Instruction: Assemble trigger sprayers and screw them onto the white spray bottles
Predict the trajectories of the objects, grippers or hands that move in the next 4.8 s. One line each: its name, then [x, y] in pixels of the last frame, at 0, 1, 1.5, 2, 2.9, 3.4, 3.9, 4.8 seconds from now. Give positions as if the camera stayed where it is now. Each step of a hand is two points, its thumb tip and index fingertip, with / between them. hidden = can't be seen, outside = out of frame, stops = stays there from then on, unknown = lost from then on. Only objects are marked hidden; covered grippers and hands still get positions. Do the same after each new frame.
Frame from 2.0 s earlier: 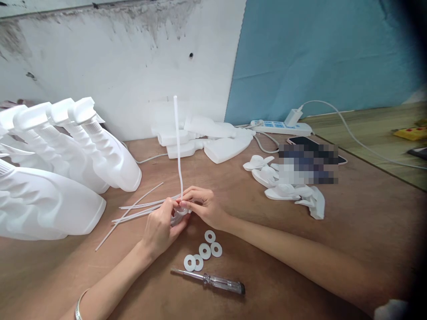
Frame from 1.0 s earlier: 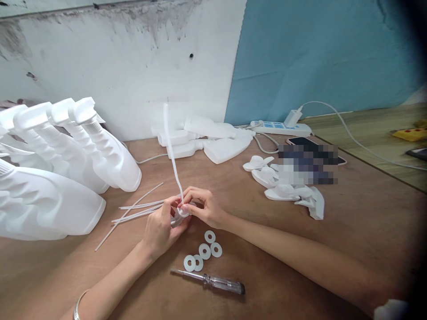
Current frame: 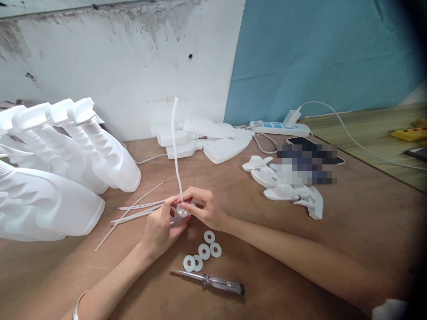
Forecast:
white dip tube: [175, 149] [195, 150] [206, 187] [163, 183] [171, 158] [202, 147] [202, 149] [201, 151]
left hand: [186, 215]/[180, 200] [186, 216]/[180, 199] [185, 216]/[181, 202] [184, 216]/[180, 206] [186, 215]/[177, 197] [183, 206]/[177, 196] [188, 210]/[181, 203] [187, 209]/[181, 202]
right hand: [182, 205]/[179, 205] [184, 203]/[184, 209] [182, 207]/[181, 210] [178, 206]/[180, 210] [179, 202]/[181, 204] [186, 190]/[190, 195] stops

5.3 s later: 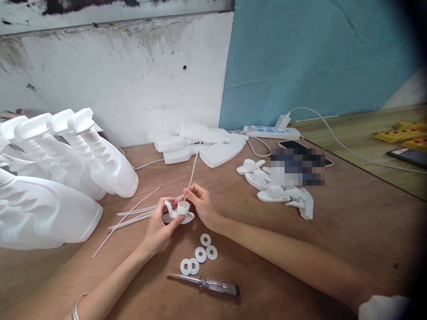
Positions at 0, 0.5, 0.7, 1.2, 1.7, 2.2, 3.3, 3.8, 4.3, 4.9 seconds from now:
white trigger sprayer head: [179, 213] [179, 213] [179, 213] [179, 213] [179, 214] [178, 213] [171, 210] [172, 210] [173, 212] [161, 207]
white dip tube: [195, 160] [194, 159] [195, 159] [193, 159] [190, 156] [187, 156] [198, 157] [199, 157] [196, 179] hidden
white spray bottle: [209, 135] [209, 135] [209, 135] [209, 135] [209, 135] [209, 135] [199, 102] [284, 4] [225, 84] [213, 169]
left hand: [183, 214]/[176, 204] [184, 215]/[177, 204] [184, 215]/[177, 205] [183, 215]/[177, 205] [183, 215]/[177, 205] [183, 213]/[176, 202] [179, 213]/[174, 206] [180, 214]/[174, 207] [181, 215]/[177, 207] [167, 205]/[160, 195]
right hand: [184, 188]/[189, 196] [183, 191]/[189, 197] [183, 191]/[189, 198] [182, 192]/[189, 198] [181, 195]/[186, 201] [180, 197]/[184, 202] [209, 115]/[215, 109] [291, 25]/[274, 35] [233, 103]/[227, 107] [210, 183]/[207, 171]

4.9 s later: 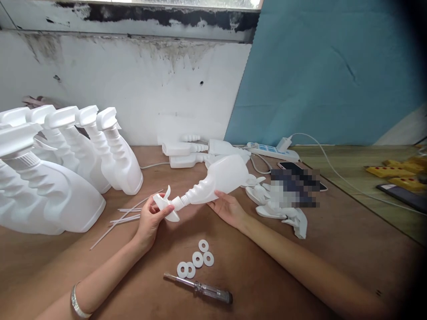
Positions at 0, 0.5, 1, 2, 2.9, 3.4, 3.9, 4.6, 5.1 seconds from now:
left hand: [173, 206]/[165, 196] [172, 202]/[171, 200] [179, 211]/[174, 203] [176, 210]/[171, 203] [177, 210]/[170, 207] [173, 206]/[174, 214] [174, 206]/[173, 217] [176, 207]/[176, 210] [176, 207]/[177, 211]
right hand: [215, 191]/[212, 179] [210, 201]/[208, 185] [209, 202]/[206, 188] [208, 204]/[206, 189] [208, 204]/[206, 189] [208, 204]/[206, 188] [208, 206]/[204, 190] [208, 200]/[203, 187] [208, 200]/[203, 187]

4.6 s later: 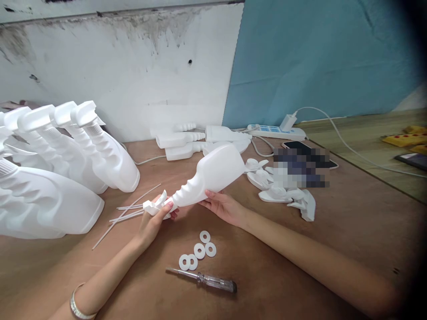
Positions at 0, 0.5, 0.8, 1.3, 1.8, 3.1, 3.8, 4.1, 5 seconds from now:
white trigger sprayer head: [156, 206] [156, 208] [159, 213] [160, 211] [169, 219] [162, 214] [152, 201] [163, 204] [230, 111]
bunch of white dip tubes: [129, 213] [129, 213] [129, 213] [129, 213] [129, 213] [129, 213] [129, 213] [129, 213] [140, 210]
left hand: [171, 202]/[173, 204] [171, 201]/[174, 205] [177, 209]/[172, 206] [176, 207]/[176, 213] [176, 214]/[177, 208] [180, 213]/[180, 207] [177, 199]/[178, 218] [194, 207]/[195, 232] [167, 205]/[158, 187]
right hand: [205, 191]/[200, 177] [205, 191]/[200, 178] [206, 190]/[201, 177] [206, 190]/[201, 178] [205, 190]/[203, 188] [214, 182]/[209, 183] [196, 210]/[194, 201] [185, 197]/[175, 171] [207, 139]/[213, 134]

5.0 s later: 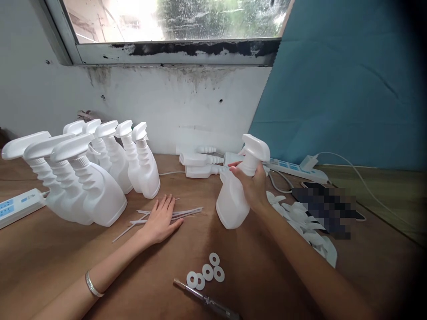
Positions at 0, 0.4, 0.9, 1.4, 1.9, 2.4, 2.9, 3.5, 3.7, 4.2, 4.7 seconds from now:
white trigger sprayer head: [256, 150] [229, 141] [165, 134] [155, 133] stops
white spray bottle: [235, 196] [218, 185] [168, 178] [160, 174] stops
white trigger sprayer head: [273, 198] [273, 198] [273, 198] [273, 198] [273, 198] [266, 201] [243, 198] [218, 217] [215, 220] [211, 230] [212, 233]
white ring washer: [214, 259] [214, 259] [214, 259] [214, 259] [214, 259] [214, 259] [214, 259] [215, 259] [212, 253] [203, 230] [205, 233]
bunch of white dip tubes: [160, 217] [166, 233] [165, 236] [178, 219] stops
left hand: [182, 218]/[175, 199] [188, 241]/[193, 220] [193, 239]/[201, 223] [193, 240]/[200, 224] [194, 239]/[202, 224] [193, 220]/[198, 209] [210, 256]/[221, 251] [212, 257]/[216, 254] [210, 250]/[211, 250] [203, 230]/[195, 235] [203, 234]/[202, 234]
right hand: [232, 168]/[237, 164] [214, 176]/[219, 169] [160, 169]/[170, 158] [153, 172]/[169, 153] [172, 185]/[180, 164] [264, 198]/[266, 190] [242, 199]/[240, 193] [221, 225]/[213, 213] [220, 227]/[213, 213] [211, 237]/[206, 221] [211, 240]/[205, 226]

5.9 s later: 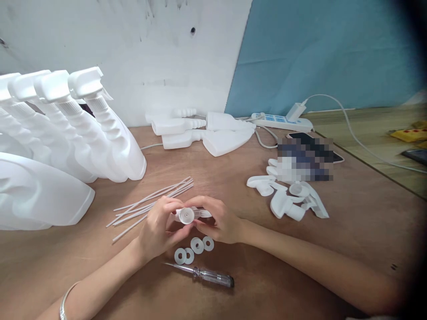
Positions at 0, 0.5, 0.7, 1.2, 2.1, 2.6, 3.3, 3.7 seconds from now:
left hand: [187, 221]/[186, 210] [188, 218]/[185, 214] [188, 219]/[187, 213] [187, 219]/[188, 212] [186, 217]/[188, 215] [186, 219]/[186, 217] [188, 222]/[190, 214] [190, 227]/[192, 220]
right hand: [195, 222]/[187, 210] [192, 222]/[187, 210] [192, 222]/[187, 211] [194, 221]/[187, 214] [192, 221]/[187, 217] [193, 222]/[189, 218] [194, 225]/[191, 210] [200, 193]/[192, 187]

